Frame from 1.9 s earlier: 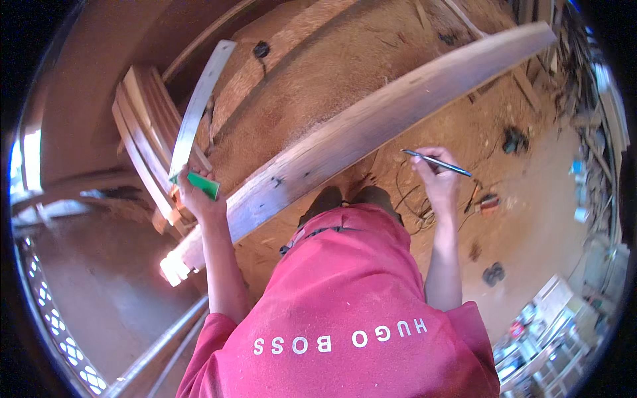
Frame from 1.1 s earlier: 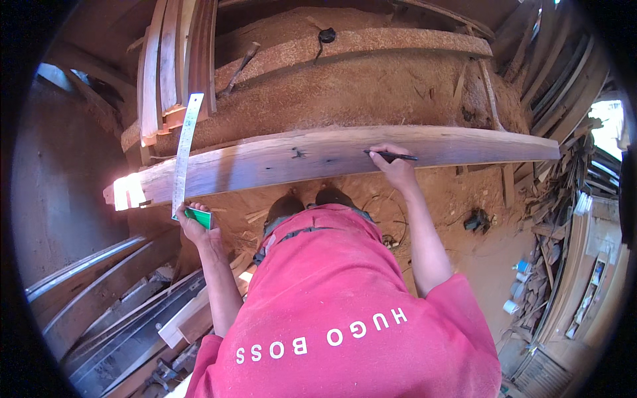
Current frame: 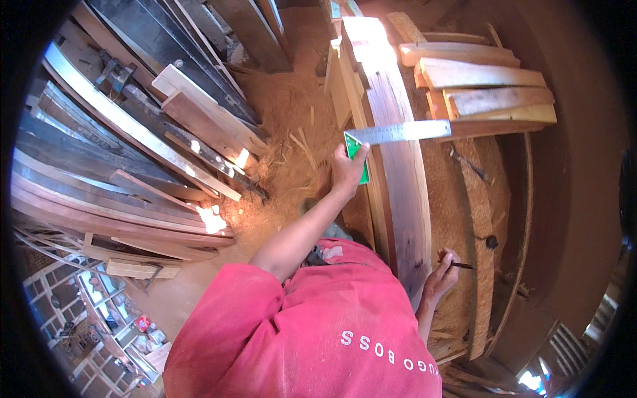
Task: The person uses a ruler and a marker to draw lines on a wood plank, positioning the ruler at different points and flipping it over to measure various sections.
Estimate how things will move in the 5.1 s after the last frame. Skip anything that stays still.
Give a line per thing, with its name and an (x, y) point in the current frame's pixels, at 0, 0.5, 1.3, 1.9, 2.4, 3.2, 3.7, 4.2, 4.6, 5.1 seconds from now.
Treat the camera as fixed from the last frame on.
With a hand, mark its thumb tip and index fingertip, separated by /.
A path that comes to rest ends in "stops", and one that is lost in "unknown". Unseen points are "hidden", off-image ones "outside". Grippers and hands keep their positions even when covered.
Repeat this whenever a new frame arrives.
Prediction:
steel try square ruler with green handle: (391, 132) (338, 30) (363, 83) (362, 92) (362, 89) (355, 82) stops
black marker pen: (457, 265) (450, 199) (445, 91) (437, 66) (431, 54) (430, 43) (367, 14) stops
left hand: (364, 145)/(358, 151) (326, 55)/(320, 60) (425, 111)/(413, 75) (412, 77)/(409, 62) (407, 79)/(410, 61) (419, 76)/(415, 61) (414, 76)/(411, 63) stops
right hand: (450, 255)/(446, 250) (436, 189)/(440, 184) (425, 94)/(421, 88) (420, 78)/(415, 79) (417, 65)/(416, 72) (427, 53)/(421, 54) (367, 5)/(350, 14) stops

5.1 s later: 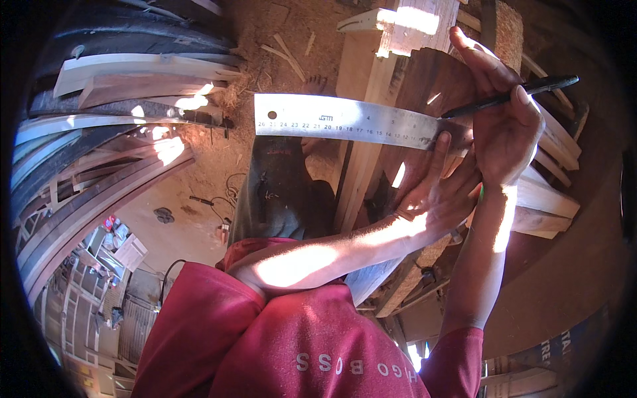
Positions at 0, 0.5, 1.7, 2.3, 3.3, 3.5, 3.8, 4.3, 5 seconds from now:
black marker pen: (509, 97) (509, 95) (508, 94) (505, 130) (500, 133) (498, 133) (491, 139) (526, 166) (542, 168)
left hand: (463, 199)/(472, 172) (463, 198)/(470, 172) (464, 201)/(468, 174) (467, 203)/(470, 176) (469, 201)/(482, 168) (468, 199)/(484, 167) (466, 198)/(481, 165) (465, 195)/(485, 164) (465, 194)/(486, 165)
right hand: (524, 87)/(463, 45) (523, 91)/(465, 45) (523, 87)/(467, 45) (488, 122)/(484, 108) (481, 123)/(480, 110) (477, 123)/(475, 109) (460, 130)/(466, 118) (510, 152)/(511, 143) (532, 157)/(528, 150)

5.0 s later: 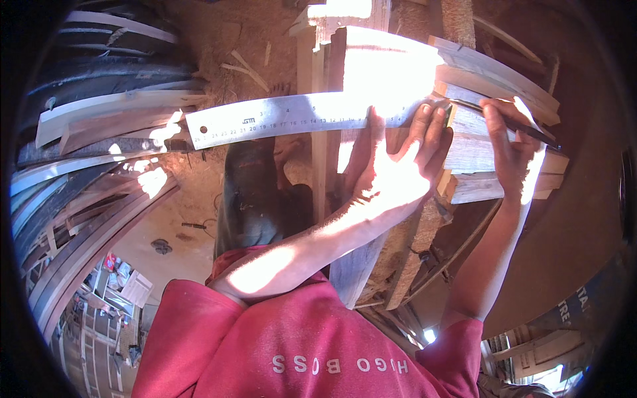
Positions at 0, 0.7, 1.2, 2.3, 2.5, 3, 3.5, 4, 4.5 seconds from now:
steel try square ruler with green handle: (318, 111) (329, 155) (332, 178) (329, 158) (326, 158) stops
black marker pen: (507, 119) (454, 170) (446, 185) (451, 179) (449, 179) (450, 178) (449, 178) (495, 193) (473, 173)
left hand: (427, 166)/(444, 131) (417, 198)/(429, 166) (412, 214)/(424, 187) (413, 218)/(430, 181) (414, 219)/(430, 181) (412, 218)/(430, 181) (412, 219)/(428, 183) stops
right hand: (491, 110)/(486, 104) (428, 173)/(425, 153) (419, 193)/(413, 175) (423, 182)/(418, 166) (423, 179)/(417, 164) (426, 179)/(419, 165) (426, 180)/(419, 164) (496, 177)/(483, 161) (477, 169)/(466, 148)

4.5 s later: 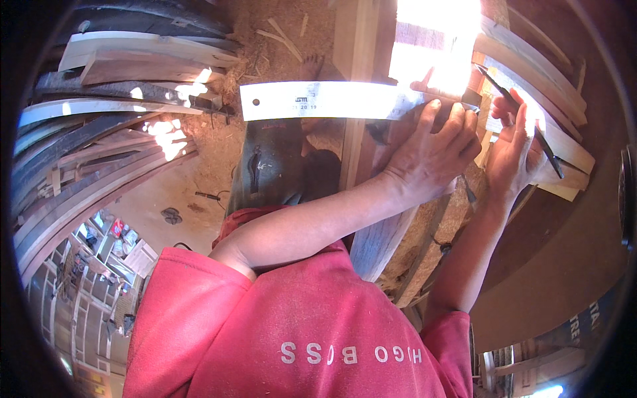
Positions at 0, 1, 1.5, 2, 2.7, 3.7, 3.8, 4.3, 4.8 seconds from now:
black marker pen: (522, 114) (471, 101) (489, 104) (470, 100) (485, 136) (493, 134) stops
right hand: (526, 107)/(512, 89) (449, 106)/(459, 107) (463, 101)/(465, 86) (452, 110)/(461, 95) (461, 155)/(455, 138) (460, 139)/(458, 137) (459, 139)/(458, 138) (460, 142)/(459, 124) (461, 137)/(457, 136)

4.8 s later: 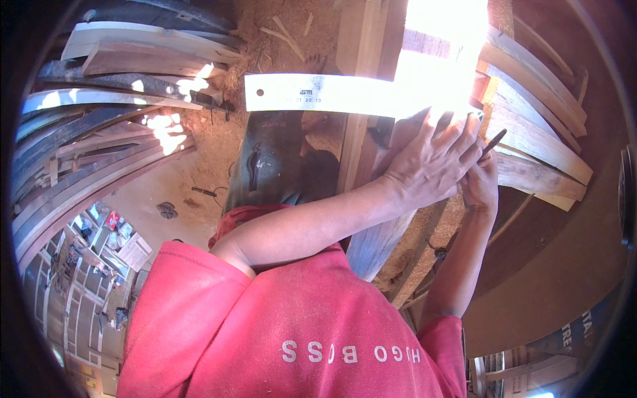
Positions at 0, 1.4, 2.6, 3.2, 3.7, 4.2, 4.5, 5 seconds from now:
steel try square ruler with green handle: (365, 96) (361, 96) (364, 98) (376, 235) (320, 248) (273, 284) (221, 268) (232, 277)
black marker pen: (492, 144) (493, 110) (542, 151) (437, 263) (351, 282) (248, 267) (218, 259) hidden
long wooden plank: (380, 234) (380, 234) (380, 234) (380, 234) (380, 234) (380, 234) (380, 234) (340, 267)
left hand: (453, 179)/(480, 136) (452, 175)/(467, 137) (449, 178)/(471, 139) (366, 249)/(404, 226) (338, 277)/(352, 268) (297, 310)/(326, 307) (334, 319)/(349, 312) (350, 294)/(364, 288)
right hand: (460, 144)/(456, 143) (470, 112)/(479, 95) (528, 146)/(518, 125) (417, 259)/(414, 246) (327, 283)/(328, 268) (267, 283)/(266, 280) (228, 272)/(224, 266) (238, 280)/(235, 276)

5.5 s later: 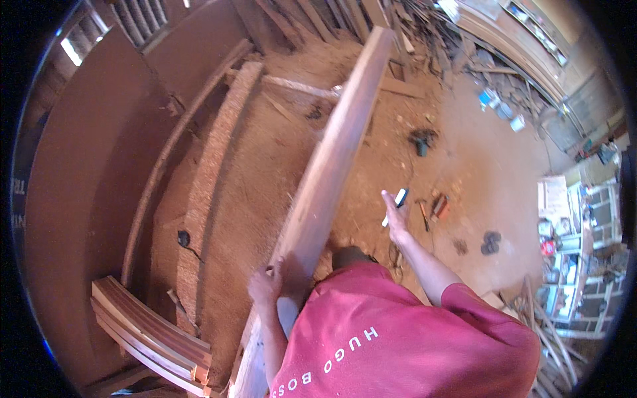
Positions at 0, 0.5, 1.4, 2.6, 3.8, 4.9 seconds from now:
steel try square ruler with green handle: (397, 204) (362, 179) (360, 179) (375, 203) (376, 168) (276, 220)
long wooden plank: (307, 231) (323, 187) (329, 193) (329, 216) (303, 217) (292, 264)
left hand: (281, 261)/(269, 270) (298, 213)/(291, 230) (300, 215)/(295, 230) (305, 247)/(300, 253) (299, 253)/(273, 232) (283, 331)/(242, 312)
right hand: (384, 193)/(388, 201) (354, 162)/(350, 175) (348, 166)/(348, 178) (356, 197)/(363, 202) (359, 165)/(366, 171) (322, 195)/(305, 194)

